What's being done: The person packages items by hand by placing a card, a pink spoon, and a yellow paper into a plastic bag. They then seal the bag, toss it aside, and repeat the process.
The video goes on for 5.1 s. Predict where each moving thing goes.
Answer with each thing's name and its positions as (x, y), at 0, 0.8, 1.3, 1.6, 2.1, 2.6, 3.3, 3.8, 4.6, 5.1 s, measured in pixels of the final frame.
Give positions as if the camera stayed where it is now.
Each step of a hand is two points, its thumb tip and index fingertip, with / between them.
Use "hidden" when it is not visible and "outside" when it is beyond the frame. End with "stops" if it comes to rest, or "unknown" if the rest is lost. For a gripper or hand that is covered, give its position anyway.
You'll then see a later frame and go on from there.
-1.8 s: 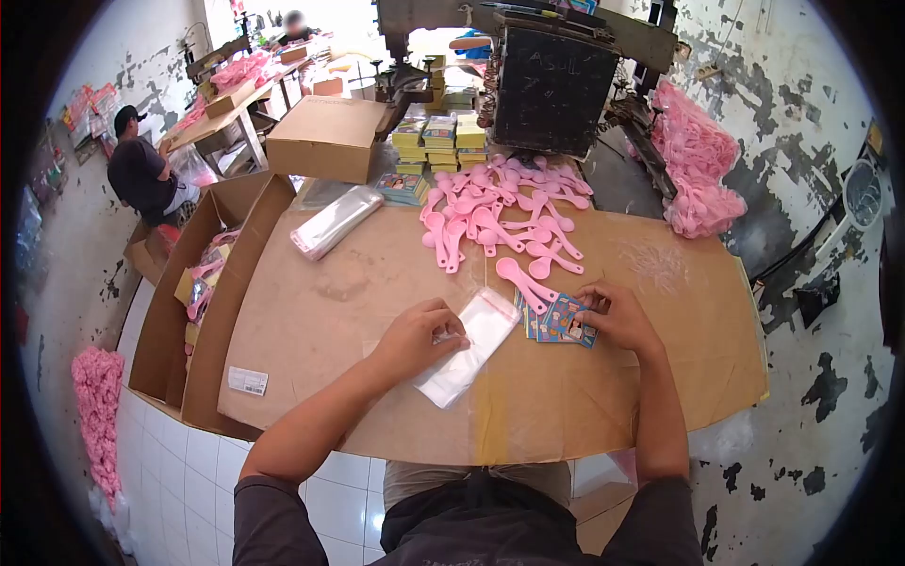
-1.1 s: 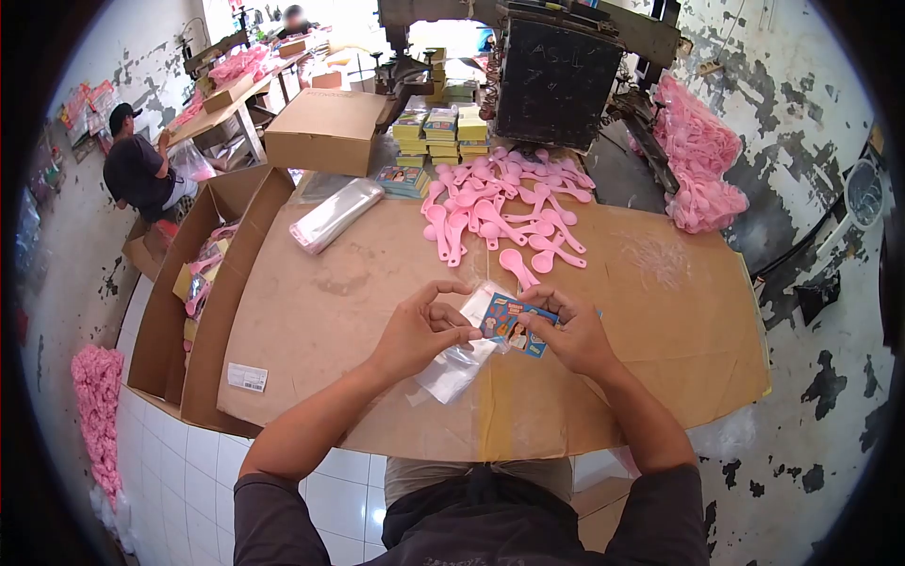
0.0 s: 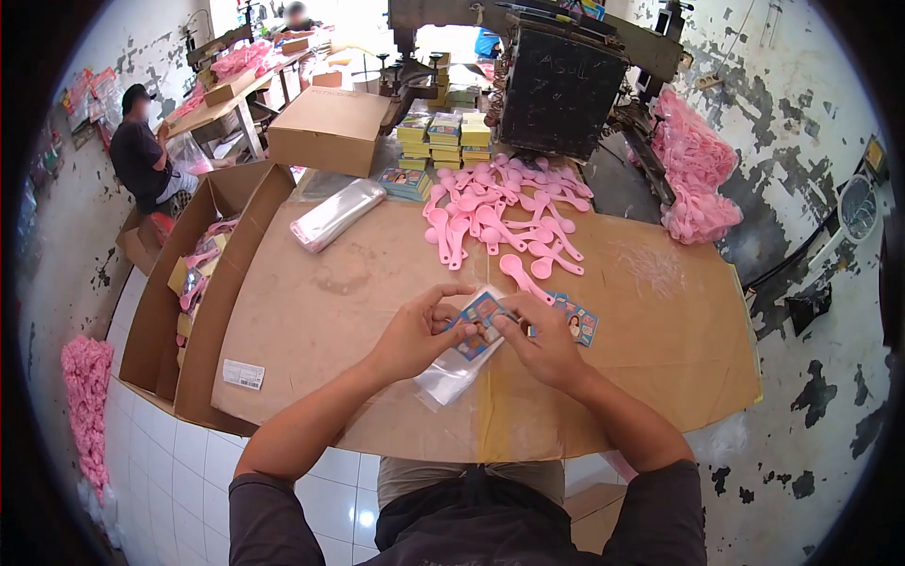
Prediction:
blue printed card with yellow back: (477, 324) (454, 330) (454, 347) (469, 358) (498, 342) (482, 355) (466, 366) (464, 341) (476, 353) (496, 358)
clear plastic bag: (458, 357) (457, 329) (458, 344) (465, 360) (496, 330) (481, 346) (466, 360) (466, 333) (476, 350) (496, 357)
pink plastic spoon: (525, 277) (505, 281) (498, 321) (467, 357) (509, 331) hidden hidden (464, 381) (478, 395) (503, 401)
left hand: (472, 329)/(472, 290) (463, 312)/(461, 286) (468, 325)/(475, 305) (475, 338)/(486, 322) (462, 324)/(474, 291) (473, 327)/(484, 306) (461, 328)/(467, 299) (458, 306)/(464, 289) (474, 321)/(475, 303) (479, 326)/(483, 319)
right hand: (499, 323)/(497, 299) (515, 290)/(512, 277) (516, 314)/(502, 304) (485, 321)/(446, 302) (510, 308)/(507, 296) (489, 304)/(488, 291) (476, 296)/(479, 280) (658, 281)/(659, 258) (496, 323)/(490, 309) (511, 329)/(501, 319)

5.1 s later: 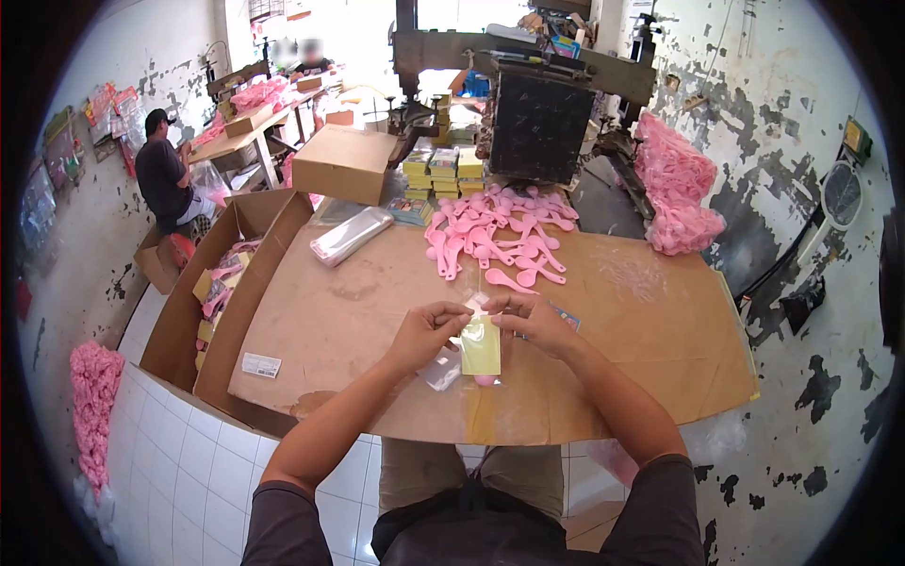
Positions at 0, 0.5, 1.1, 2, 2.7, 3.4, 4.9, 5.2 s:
blue printed card with yellow back: (481, 347) (485, 343) (482, 350) (482, 348) (285, 202) hidden hidden hidden
clear plastic bag: (481, 345) (485, 345) (482, 352) (482, 350) (288, 200) hidden hidden hidden
pink plastic spoon: (484, 376) (485, 373) (482, 379) (483, 378) (305, 189) hidden hidden hidden
blue printed card with yellow back: (567, 320) (567, 320) (567, 320) (567, 320) (567, 320) (557, 317) (513, 305) (495, 332)
left hand: (466, 318)/(471, 315) (470, 316)/(474, 312) (464, 321)/(469, 321) (466, 326)/(470, 322) (286, 227)/(294, 216) (463, 320)/(454, 311) (464, 314)/(461, 290) (470, 326)/(471, 300)
right hand: (492, 320)/(485, 313) (502, 317)/(496, 313) (499, 329)/(494, 324) (496, 337)/(489, 313) (553, 290)/(553, 273) (557, 302)/(560, 294) (519, 306)/(521, 284) (512, 322)/(506, 295)

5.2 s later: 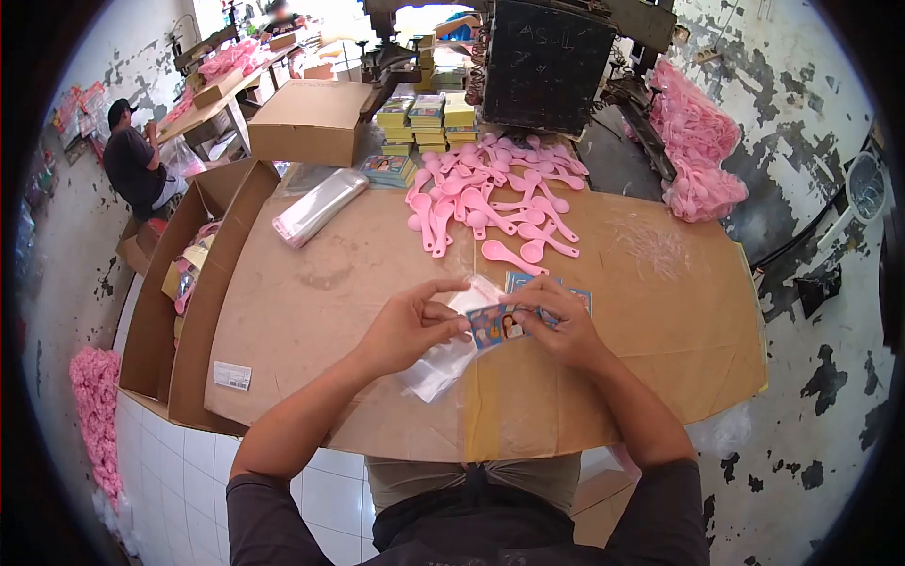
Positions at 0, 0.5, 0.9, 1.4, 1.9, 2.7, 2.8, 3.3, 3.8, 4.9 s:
blue printed card with yellow back: (496, 324) (459, 350) (451, 340) (444, 340) (447, 371) (459, 359) (455, 360) (441, 372) (450, 387) (467, 349)
clear plastic bag: (443, 354) (453, 352) (451, 344) (446, 340) (461, 352) (470, 340) (469, 341) (451, 360) (460, 371) (469, 335)
pink plastic spoon: (511, 258) (511, 258) (500, 258) (505, 304) (453, 360) (456, 383) (454, 383) (425, 399) (433, 415) (471, 383)
left hand: (465, 327)/(465, 290) (470, 331)/(473, 302) (464, 319)/(467, 297) (456, 310)/(462, 292) (464, 335)/(477, 321) (458, 332)/(474, 300) (456, 330)/(472, 300) (450, 326)/(453, 284) (465, 337)/(473, 296) (449, 301)/(458, 272)
right hand: (518, 318)/(511, 285) (508, 330)/(495, 316) (517, 266)/(513, 244) (521, 302)/(510, 292) (522, 299)/(494, 248) (479, 308)/(478, 293) (475, 304)/(471, 285) (464, 303)/(458, 288) (489, 316)/(495, 297) (575, 274)/(572, 249)

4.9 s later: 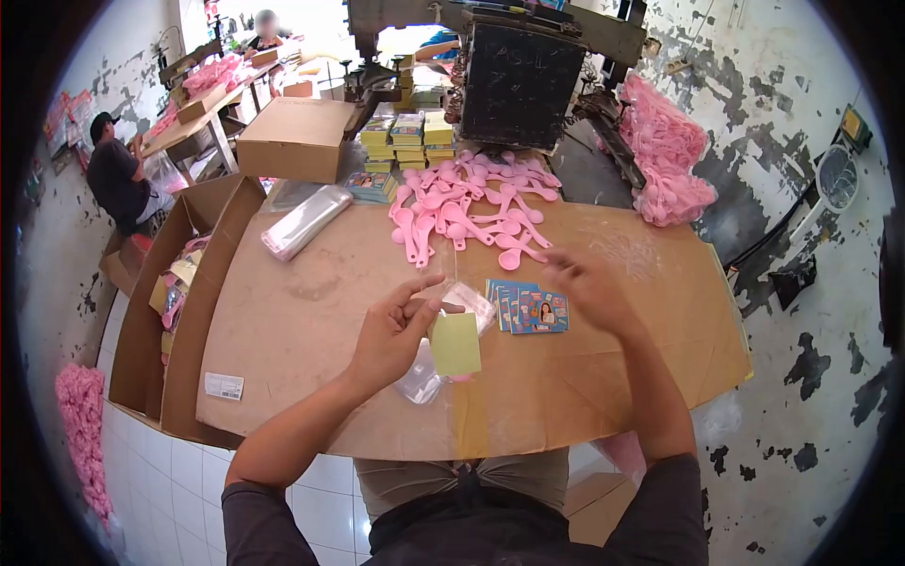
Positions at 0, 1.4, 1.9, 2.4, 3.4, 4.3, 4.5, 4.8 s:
blue printed card with yellow back: (455, 344) (464, 345) (464, 339) (455, 311) hidden hidden hidden hidden
clear plastic bag: (455, 335) (464, 346) (464, 337) (456, 315) hidden hidden hidden hidden
pink plastic spoon: (460, 376) (465, 380) (465, 375) (461, 353) hidden hidden hidden hidden
blue printed card with yellow back: (544, 313) (544, 313) (544, 313) (543, 310) (540, 305) (530, 291) (530, 291) (509, 285)
clear plastic bag: hidden hidden hidden hidden (440, 342) (430, 342) (428, 341) (419, 344)
left hand: (436, 303)/(442, 277) (443, 312)/(454, 307) (442, 312)/(455, 302) (445, 317)/(453, 303) (445, 325)/(435, 301) (428, 311)/(427, 304) (427, 310)/(425, 305) (420, 293)/(425, 277)
right hand: (550, 276)/(547, 254) (484, 314)/(474, 308) (481, 319)/(471, 300) (481, 311)/(468, 294) (535, 305)/(536, 288) (541, 295)/(540, 282) (537, 299)/(533, 278) (520, 292)/(522, 264)

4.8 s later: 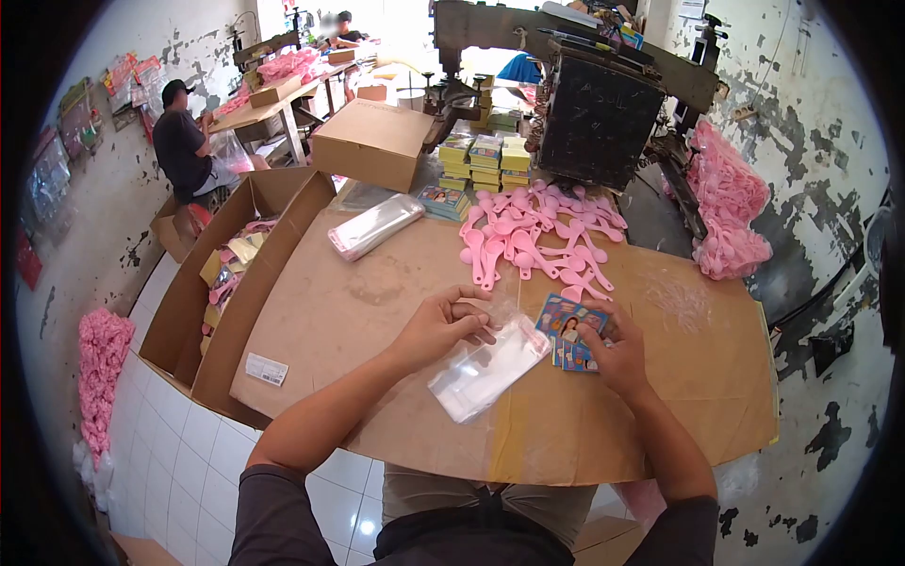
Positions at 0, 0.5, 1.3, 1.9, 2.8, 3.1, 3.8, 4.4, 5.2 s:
blue printed card with yellow back: (571, 323) (551, 313) (514, 344) (486, 372) (486, 359) (483, 360) (478, 334) (478, 332) (487, 374)
clear plastic bag: (475, 365) (477, 371) (475, 379) (477, 381) (481, 364) (479, 366) (475, 341) (475, 340) (483, 379)
pink plastic spoon: (584, 284) (584, 284) (584, 284) (584, 284) (573, 279) (556, 293) (566, 305) (539, 296) (487, 363)
left hand: (485, 317)/(491, 301) (493, 332)/(495, 312) (503, 348)/(509, 322) (505, 352)/(511, 331) (500, 349)/(507, 330) (499, 349)/(505, 333) (485, 311)/(490, 304) (487, 317)/(493, 298) (504, 341)/(518, 332)
right hand: (580, 330)/(585, 304) (564, 315)/(571, 296) (537, 346)/(541, 326) (519, 368)/(516, 355) (571, 261)/(585, 240) (550, 281)/(557, 253) (580, 283)/(571, 267) (552, 309)/(534, 284) (512, 342)/(475, 323)

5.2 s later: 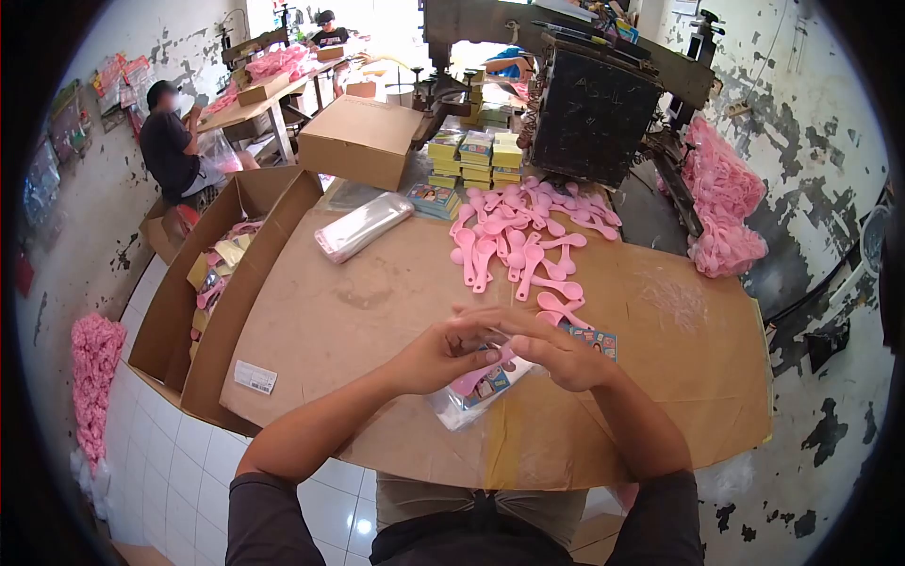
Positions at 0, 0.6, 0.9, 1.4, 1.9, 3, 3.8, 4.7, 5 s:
blue printed card with yellow back: (481, 383) (467, 397) (510, 392) (505, 371) (495, 369) (482, 388) (485, 407) stops
clear plastic bag: (477, 388) (477, 393) (510, 385) (500, 365) (496, 362) (482, 381) (486, 399) stops
pink plastic spoon: (481, 371) (466, 383) (513, 381) (496, 354) hidden hidden hidden hidden hidden
left hand: (498, 348)/(513, 337) (484, 365)/(508, 356) (489, 351)/(508, 322) (499, 365)/(508, 328) (492, 349)/(507, 326) (486, 354)/(492, 314) (494, 363)/(501, 317) (496, 371)/(507, 322) (499, 373)/(509, 327)
right hand: (507, 351)/(467, 332) (514, 362)/(499, 348) (522, 358)/(517, 350) (517, 339)/(519, 330) (519, 325)/(515, 313) (504, 327)/(504, 308) (513, 335)/(511, 318) (517, 341)/(515, 327) (523, 334)/(525, 316)

